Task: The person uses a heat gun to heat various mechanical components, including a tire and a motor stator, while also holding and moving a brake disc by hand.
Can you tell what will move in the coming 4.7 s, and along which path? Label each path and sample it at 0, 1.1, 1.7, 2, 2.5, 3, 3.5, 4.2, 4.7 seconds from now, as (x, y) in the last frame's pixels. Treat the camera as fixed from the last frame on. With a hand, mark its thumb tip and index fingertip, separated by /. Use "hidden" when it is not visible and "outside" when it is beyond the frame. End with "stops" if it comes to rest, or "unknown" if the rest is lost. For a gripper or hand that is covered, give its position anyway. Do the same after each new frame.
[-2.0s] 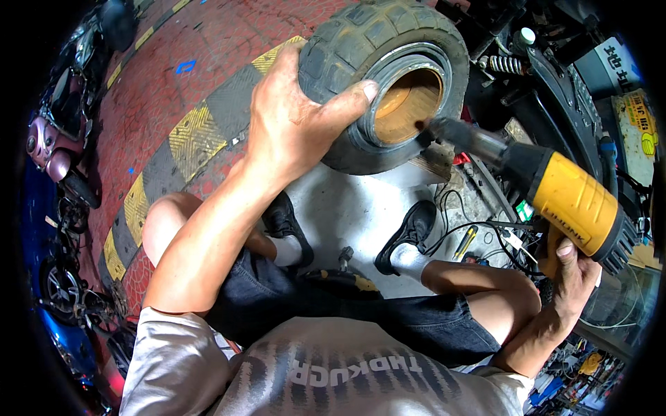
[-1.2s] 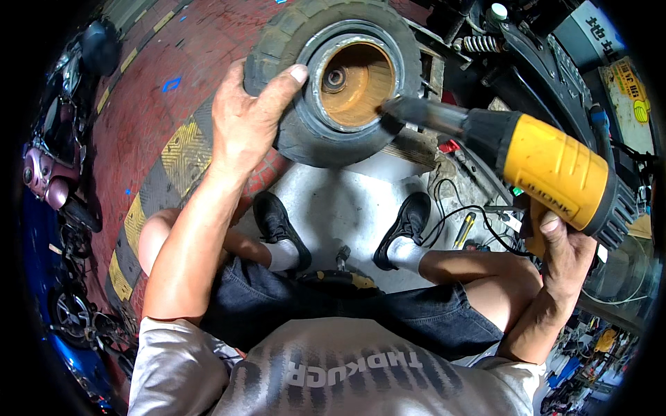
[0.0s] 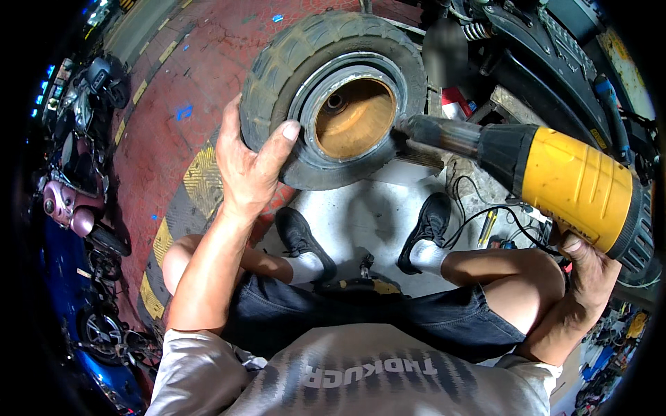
small scooter wheel with black tire: (336, 102) (339, 106) (339, 106) (340, 106) (329, 98) (319, 93) stops
yellow and black heat gun: (552, 175) (524, 176) (501, 187) (495, 184) (600, 131) (473, 141) (463, 128) (485, 106) (488, 113)
left hand: (294, 126)/(259, 87) (297, 140)/(257, 93) (297, 141)/(255, 93) (297, 141)/(259, 92) (287, 115)/(262, 90) (268, 91)/(265, 84) (264, 92)/(262, 94) stops
right hand: (559, 250)/(580, 206) (532, 241)/(551, 196) (504, 256)/(520, 210) (500, 250)/(517, 198) (607, 201)/(610, 166) (466, 214)/(479, 181) (467, 189)/(475, 150) (489, 169)/(499, 127) (491, 173)/(502, 134)

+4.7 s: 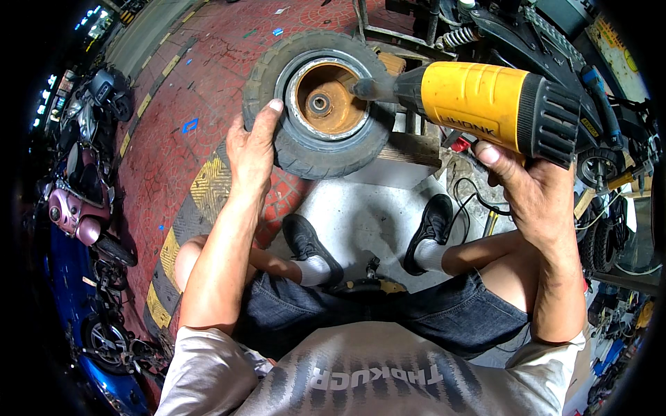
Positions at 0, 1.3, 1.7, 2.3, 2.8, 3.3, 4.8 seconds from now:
yellow and black heat gun: (468, 103) (433, 55) (432, 67) (409, 51) (452, 79) (462, 60) (521, 84)
left hand: (275, 103)/(274, 98) (270, 100)/(277, 101) (265, 102)/(275, 104) (277, 98)/(276, 99) (276, 100)/(278, 95) (279, 100)/(272, 95) (301, 100)/(282, 92)
right hand: (475, 154)/(483, 120) (436, 104)/(432, 66) (435, 117)/(433, 76) (416, 93)/(415, 55) (467, 122)/(459, 91) (486, 103)/(481, 71) (548, 138)/(543, 107)

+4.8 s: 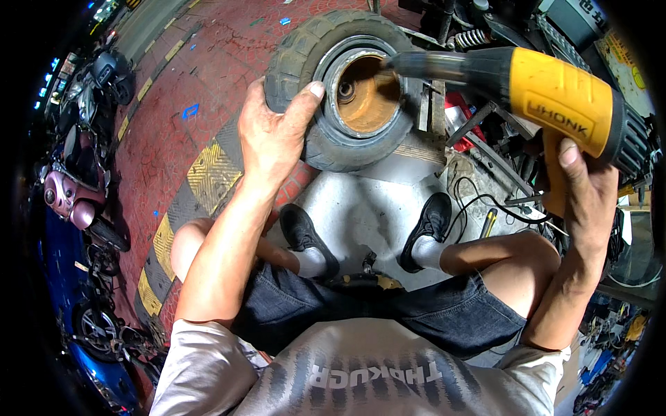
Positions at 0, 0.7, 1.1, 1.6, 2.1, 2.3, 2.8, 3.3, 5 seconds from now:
yellow and black heat gun: (536, 92) (548, 130) (569, 120) (570, 118) (562, 126) (571, 117) (522, 140) (556, 106) (499, 152)
left hand: (316, 86)/(295, 78) (325, 86)/(299, 78) (328, 88)/(299, 75) (328, 87)/(294, 77) (329, 88)/(294, 76) (331, 90)/(295, 74) (332, 82)/(304, 70) (340, 91)/(301, 73) (302, 77)/(292, 76)
right hand: (560, 146)/(554, 116) (560, 181)/(562, 151) (581, 177)/(585, 141) (583, 173)/(585, 135) (578, 187)/(571, 140) (587, 167)/(586, 136) (540, 211)/(555, 154) (577, 177)/(572, 123) (516, 202)/(518, 164)

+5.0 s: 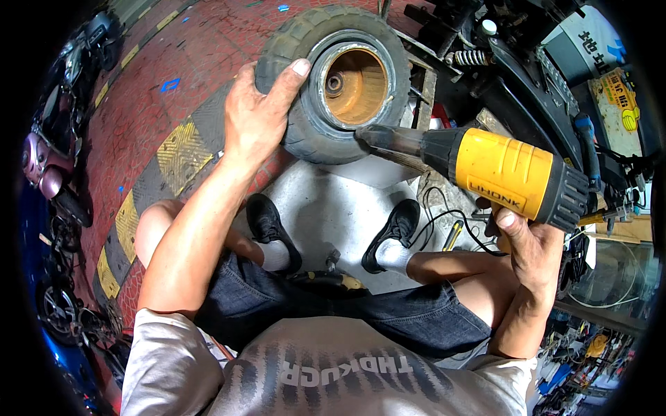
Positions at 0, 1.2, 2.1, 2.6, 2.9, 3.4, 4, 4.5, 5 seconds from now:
yellow and black heat gun: (487, 168) (549, 129) (507, 151) (481, 170) (474, 173) (521, 120) (530, 137) (480, 165) (477, 153)
left hand: (305, 63)/(290, 61) (323, 82)/(289, 61) (308, 76)/(282, 66) (293, 65)/(280, 66) (296, 60)/(285, 64) (316, 69)/(292, 63) (301, 73)/(284, 62) (284, 60)/(273, 67) (297, 59)/(284, 63)
right hand: (498, 217)/(502, 183) (552, 184)/(564, 150) (516, 190)/(520, 167) (485, 216)/(493, 184) (475, 234)/(491, 189) (527, 186)/(541, 140) (538, 177)/(538, 153) (483, 209)/(489, 178) (477, 212)/(488, 165)

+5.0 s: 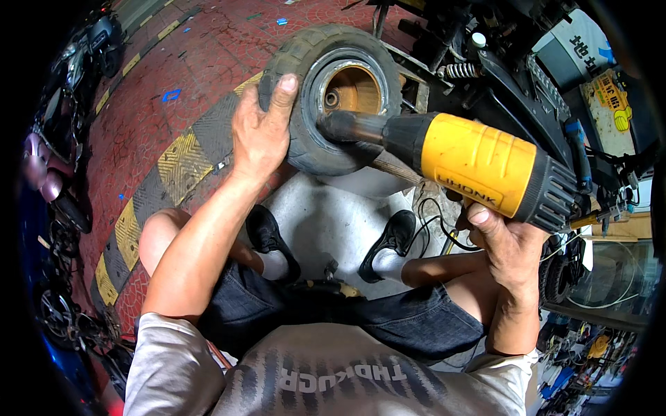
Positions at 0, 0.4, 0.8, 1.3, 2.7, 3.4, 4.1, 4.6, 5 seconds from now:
yellow and black heat gun: (463, 160) (508, 128) (513, 149) (467, 180) (478, 169) (499, 131) (466, 177) (520, 138) (492, 150)
left hand: (297, 76)/(284, 79) (319, 97)/(288, 83) (317, 101)/(285, 81) (290, 82)/(284, 81) (306, 100)/(280, 83) (307, 94)/(283, 79) (293, 83)/(280, 81) (298, 87)/(285, 81) (301, 89)/(284, 81)
right hand: (465, 215)/(475, 171) (517, 178)/(520, 145) (524, 183)/(524, 160) (476, 224)/(479, 190) (490, 201)/(484, 186) (507, 184)/(508, 153) (475, 223)/(480, 191) (524, 182)/(528, 156) (500, 203)/(512, 166)

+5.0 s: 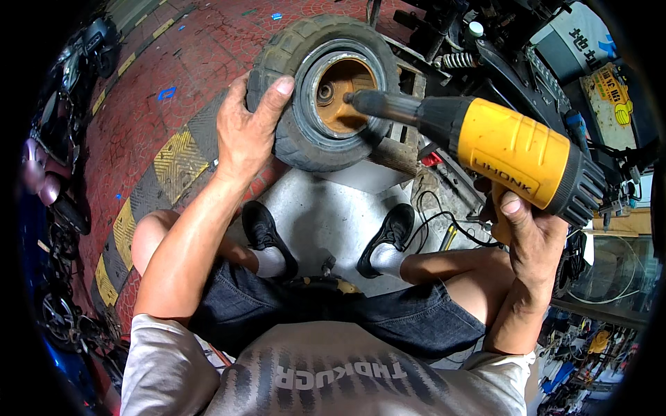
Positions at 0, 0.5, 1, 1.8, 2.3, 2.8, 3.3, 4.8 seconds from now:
small scooter wheel with black tire: (325, 93) (330, 95) (332, 95) (338, 98) (340, 115) (266, 135) (259, 200) (300, 224)
yellow and black heat gun: (492, 141) (499, 142) (520, 144) (564, 149) (570, 141) (556, 116) (530, 118) (348, 203)
left hand: (291, 82)/(276, 74) (304, 89)/(278, 71) (310, 90)/(282, 71) (315, 103)/(280, 69) (314, 127)/(296, 68) (212, 125)/(226, 120) (255, 206)/(233, 177) (259, 218)/(261, 219)
right hand: (501, 197)/(513, 159) (508, 201)/(515, 165) (531, 197)/(531, 164) (585, 189)/(560, 170) (592, 183)/(562, 161) (576, 155)/(544, 138) (545, 141)/(507, 124) (354, 242)/(367, 213)

